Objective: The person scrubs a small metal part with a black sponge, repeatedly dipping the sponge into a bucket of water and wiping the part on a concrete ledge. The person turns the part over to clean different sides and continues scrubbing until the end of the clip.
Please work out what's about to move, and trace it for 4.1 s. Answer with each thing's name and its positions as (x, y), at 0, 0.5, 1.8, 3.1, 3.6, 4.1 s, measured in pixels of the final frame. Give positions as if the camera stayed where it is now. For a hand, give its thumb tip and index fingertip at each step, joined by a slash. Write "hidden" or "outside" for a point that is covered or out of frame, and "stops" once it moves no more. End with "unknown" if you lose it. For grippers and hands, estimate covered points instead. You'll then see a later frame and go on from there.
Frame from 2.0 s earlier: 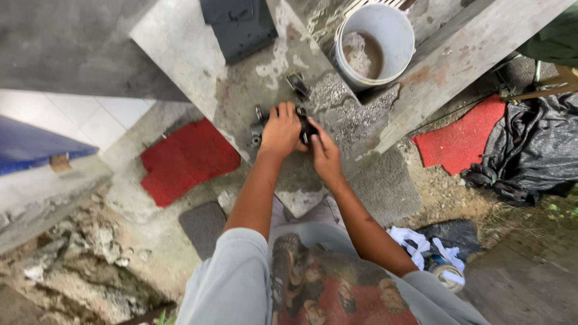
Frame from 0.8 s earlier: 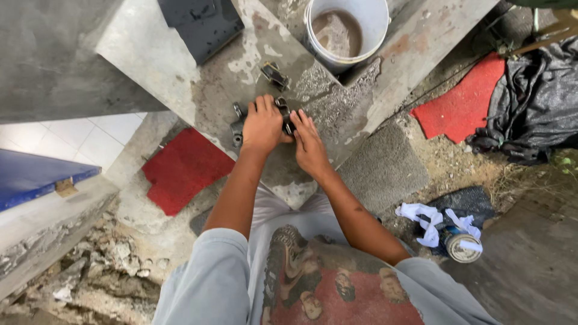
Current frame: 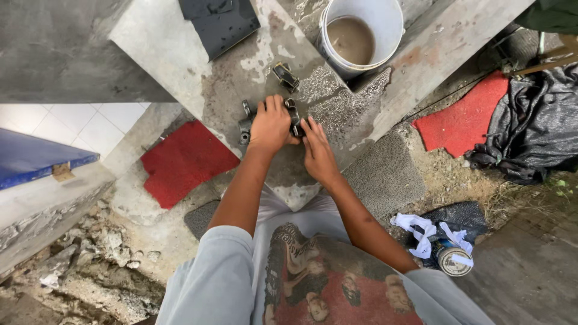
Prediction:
black scrubbing sponge: (300, 129) (293, 134) (286, 124) (276, 111) stops
left hand: (292, 140)/(275, 109) (288, 145)/(273, 115) (285, 138)/(272, 117) (273, 121)/(267, 113) stops
right hand: (306, 140)/(303, 121) (298, 140)/(295, 122) (290, 123)/(286, 104) (281, 119)/(278, 101) (282, 117)/(277, 102) (285, 121)/(281, 105)

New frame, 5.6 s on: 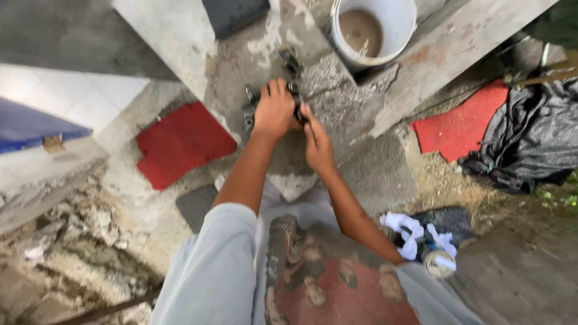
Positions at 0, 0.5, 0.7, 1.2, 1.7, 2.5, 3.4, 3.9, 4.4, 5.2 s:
metal brake caliper: (272, 107) (274, 111) (270, 112) (276, 111) (284, 113) (266, 120) (272, 117) (275, 119) stops
black scrubbing sponge: (301, 113) (306, 120) (299, 121) (309, 129) (315, 126) (291, 131) (300, 130) (302, 127) (303, 129) (305, 134)
left hand: (292, 111)/(281, 93) (299, 129)/(282, 101) (295, 132)/(279, 101) (296, 125)/(285, 102) (305, 129)/(294, 103) (285, 127)/(275, 110) (293, 134)/(282, 111) (297, 129)/(283, 109) (296, 128)/(286, 111) (293, 122)/(285, 107)
right hand: (307, 118)/(305, 101) (311, 133)/(312, 113) (306, 134)/(307, 114) (314, 140)/(314, 119) (322, 143)/(323, 122) (300, 148)/(299, 128) (306, 144)/(304, 123) (308, 144)/(309, 123) stops

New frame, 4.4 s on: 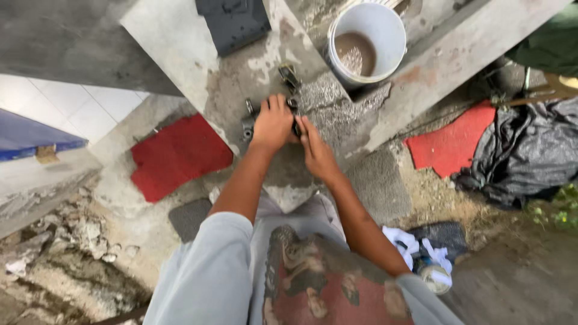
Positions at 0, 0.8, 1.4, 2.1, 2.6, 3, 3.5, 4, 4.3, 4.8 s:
metal brake caliper: (271, 121) (271, 120) (270, 119) (275, 116) (280, 114) (282, 110) (290, 117) (272, 125) stops
black scrubbing sponge: (297, 127) (300, 133) (299, 129) (306, 121) (311, 122) (314, 114) (323, 126) (344, 87) (332, 66) (336, 58)
left hand: (290, 128)/(280, 111) (287, 123)/(279, 106) (293, 141)/(279, 109) (298, 136)/(284, 107) (301, 129)/(288, 102) (307, 131)/(292, 100) (312, 137)/(298, 106) (297, 141)/(279, 110) (290, 143)/(273, 114) (290, 141)/(273, 111)
right hand: (304, 144)/(304, 123) (302, 145)/(304, 124) (304, 136)/(301, 121) (313, 134)/(310, 118) (317, 132)/(314, 115) (322, 129)/(318, 111) (327, 134)/(325, 116) (351, 84)/(345, 81) (327, 67)/(326, 57) (337, 56)/(335, 44)

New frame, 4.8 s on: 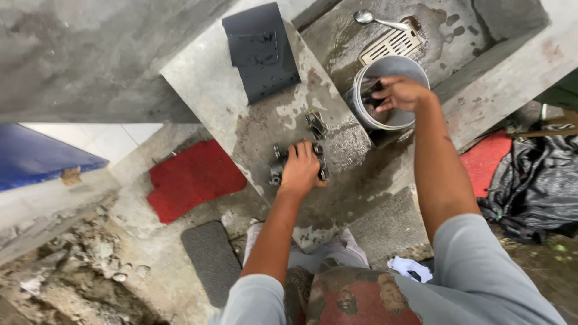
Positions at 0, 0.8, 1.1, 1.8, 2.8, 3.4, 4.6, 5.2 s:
metal brake caliper: (299, 165) (297, 161) (298, 162) (299, 159) (293, 175) stops
black scrubbing sponge: (376, 94) (359, 118) (386, 83) (381, 101) (324, 184) (306, 185) (301, 182) (302, 180)
left hand: (322, 185)/(304, 151) (327, 184)/(302, 146) (327, 185)/(303, 152) (326, 182)/(302, 152) (299, 163)/(283, 135) (295, 139)/(290, 151) (296, 139)/(292, 149) (301, 137)/(296, 146)
right hand: (378, 92)/(374, 79) (362, 117)/(358, 116) (389, 83)/(385, 69) (383, 104)/(376, 95) (345, 195)/(333, 181) (329, 209)/(305, 188) (321, 218)/(302, 186) (314, 220)/(299, 190)

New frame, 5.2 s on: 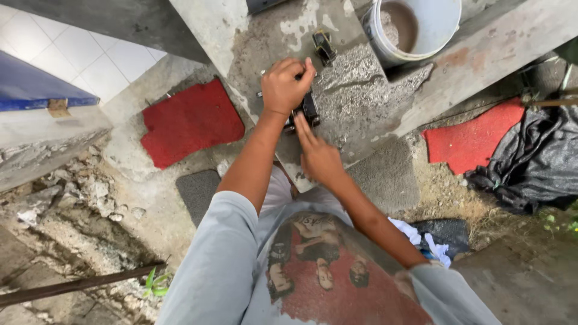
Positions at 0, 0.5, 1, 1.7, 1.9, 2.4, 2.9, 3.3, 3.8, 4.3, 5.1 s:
metal brake caliper: (294, 100) (291, 85) (289, 86) (290, 83) (288, 84) (291, 85) (291, 89) (293, 87) stops
black scrubbing sponge: (303, 112) (299, 96) (300, 106) (302, 118) (297, 100) (306, 113) (302, 99) (305, 109) (300, 96) (305, 112) (329, 128)
left hand: (308, 61)/(302, 72) (302, 40)/(297, 51) (300, 40)/(295, 52) (307, 44)/(297, 55) (310, 44)/(296, 55) (316, 50)/(297, 59) (314, 49)/(296, 59) (309, 44)/(296, 57) (306, 43)/(296, 55) (305, 43)/(296, 55) (301, 34)/(293, 48)
right hand: (311, 155)/(300, 121) (314, 138)/(299, 102) (309, 140)/(295, 99) (313, 142)/(298, 105) (313, 138)/(299, 102) (319, 139)/(303, 104) (316, 138)/(304, 99) (313, 148)/(302, 105) (312, 141)/(301, 101) (314, 144)/(302, 107) (345, 142)/(337, 124)

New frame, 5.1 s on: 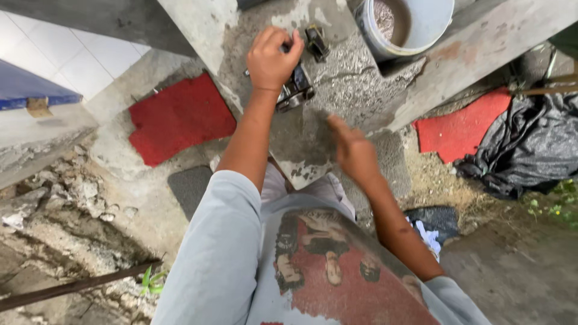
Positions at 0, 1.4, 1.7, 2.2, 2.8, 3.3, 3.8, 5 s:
metal brake caliper: (285, 79) (289, 73) (286, 66) (287, 68) (290, 96) (284, 95) (294, 86) (294, 77)
black scrubbing sponge: (323, 125) (331, 50) (335, 57) (386, 131) (401, 165) (386, 152) (311, 132) (280, 90)
left hand: (295, 30)/(286, 44) (293, 29)/(285, 32) (292, 81)/(258, 54) (309, 119)/(287, 95) (301, 128)/(300, 119) (270, 116)/(255, 98) (273, 79)/(276, 49) (177, 136)/(172, 135)
right hand: (340, 138)/(331, 120) (328, 58)/(325, 59) (328, 61)/(324, 56) (381, 125)/(375, 119) (398, 157)/(393, 149) (382, 147)/(380, 141) (313, 141)/(306, 123) (287, 116)/(284, 80)

